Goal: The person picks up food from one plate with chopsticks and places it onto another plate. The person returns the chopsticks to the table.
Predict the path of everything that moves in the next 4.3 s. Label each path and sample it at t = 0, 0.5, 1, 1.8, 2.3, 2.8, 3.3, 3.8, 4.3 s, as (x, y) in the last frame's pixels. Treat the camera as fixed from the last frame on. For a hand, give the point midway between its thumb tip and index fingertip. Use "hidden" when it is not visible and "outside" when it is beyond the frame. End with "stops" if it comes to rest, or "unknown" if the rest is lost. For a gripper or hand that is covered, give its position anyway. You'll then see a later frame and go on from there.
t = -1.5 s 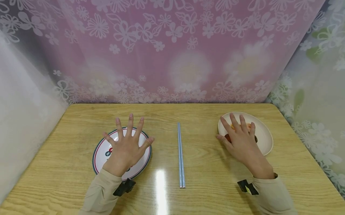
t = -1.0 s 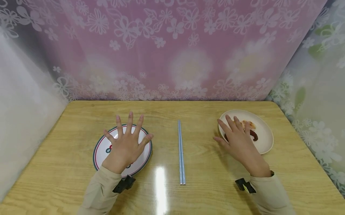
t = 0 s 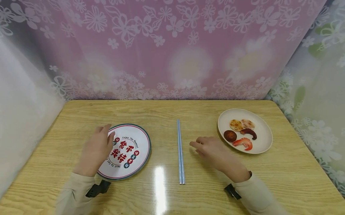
pair of light blue chopsticks: (181, 152) (181, 152) (181, 151) (181, 151) (181, 150) (185, 146) (196, 136) (226, 123) (260, 121)
left hand: (116, 129) (99, 143) (100, 145) stops
right hand: (197, 147) (186, 152) (184, 152) (182, 153) (182, 148) (185, 141) (194, 134) (217, 119) (248, 114)

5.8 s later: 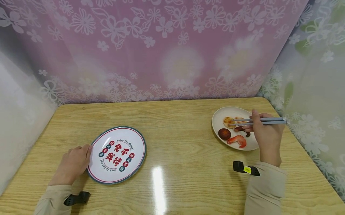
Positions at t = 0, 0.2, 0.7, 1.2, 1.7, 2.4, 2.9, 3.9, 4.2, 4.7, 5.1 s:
pair of light blue chopsticks: (257, 121) (257, 121) (257, 122) (257, 121) (257, 121) (257, 120) (254, 119) (231, 118) (226, 119) (215, 120) (203, 122)
golden lotus root slice: (229, 122) (229, 122) (229, 122) (227, 121) (225, 120) (224, 117) (219, 116) (199, 117) (194, 119) (185, 121) (175, 124)
right hand: (255, 113) (255, 112) (254, 113) (254, 112) (253, 112) (255, 110) (251, 109) (225, 110) (220, 111) (209, 112) (197, 115)

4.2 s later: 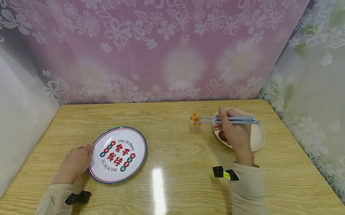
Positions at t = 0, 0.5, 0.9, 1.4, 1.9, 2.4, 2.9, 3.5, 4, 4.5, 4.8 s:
pair of light blue chopsticks: (226, 120) (215, 121) (203, 123) (191, 126) (180, 130) (168, 133) (158, 136) (143, 144) (136, 146) (132, 148) (132, 148)
golden lotus root slice: (195, 119) (186, 121) (176, 124) (166, 127) (156, 132) (145, 135) (137, 138) (124, 146) (116, 147) (111, 147) (111, 147)
right hand: (221, 112) (209, 113) (198, 116) (185, 120) (174, 125) (163, 130) (153, 134) (138, 142) (131, 146) (126, 149) (125, 150)

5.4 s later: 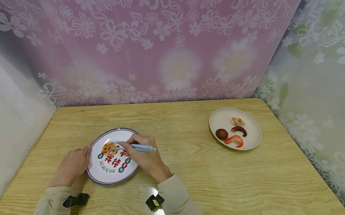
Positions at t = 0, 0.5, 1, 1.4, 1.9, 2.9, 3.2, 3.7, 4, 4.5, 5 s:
pair of light blue chopsticks: (133, 147) (140, 141) (154, 135) (165, 131) (183, 129) (225, 128) (240, 130) (255, 134) (260, 135) (260, 134) (262, 130)
right hand: (127, 146) (136, 138) (150, 132) (161, 127) (182, 124) (224, 119) (240, 121) (257, 125) (264, 126) (264, 125) (264, 122)

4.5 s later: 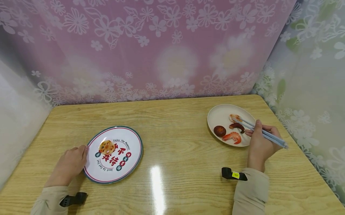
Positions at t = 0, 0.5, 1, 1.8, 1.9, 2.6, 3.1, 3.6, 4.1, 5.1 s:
pair of light blue chopsticks: (257, 131) (260, 127) (261, 125) (261, 127) (261, 127) (258, 128) (254, 128) (250, 127) (246, 125) (240, 123)
pale lotus root slice: (236, 119) (237, 122) (236, 122) (238, 117) (238, 117) (235, 116) (232, 115) (227, 112) (223, 111) (215, 108)
right hand: (261, 122) (261, 119) (262, 118) (261, 119) (262, 119) (256, 119) (253, 120) (248, 118) (245, 117) (236, 115)

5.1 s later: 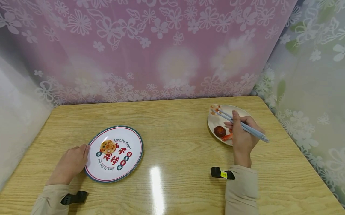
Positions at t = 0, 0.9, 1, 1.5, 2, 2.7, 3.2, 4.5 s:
pair of light blue chopsticks: (240, 124) (216, 122) (213, 122) (201, 125) (194, 125) (186, 128) (174, 133) (148, 150)
pale lotus root slice: (215, 109) (192, 109) (189, 109) (178, 112) (172, 113) (163, 116) (153, 121) (129, 139)
right hand: (236, 116) (211, 115) (208, 116) (195, 118) (189, 120) (180, 123) (167, 129) (142, 149)

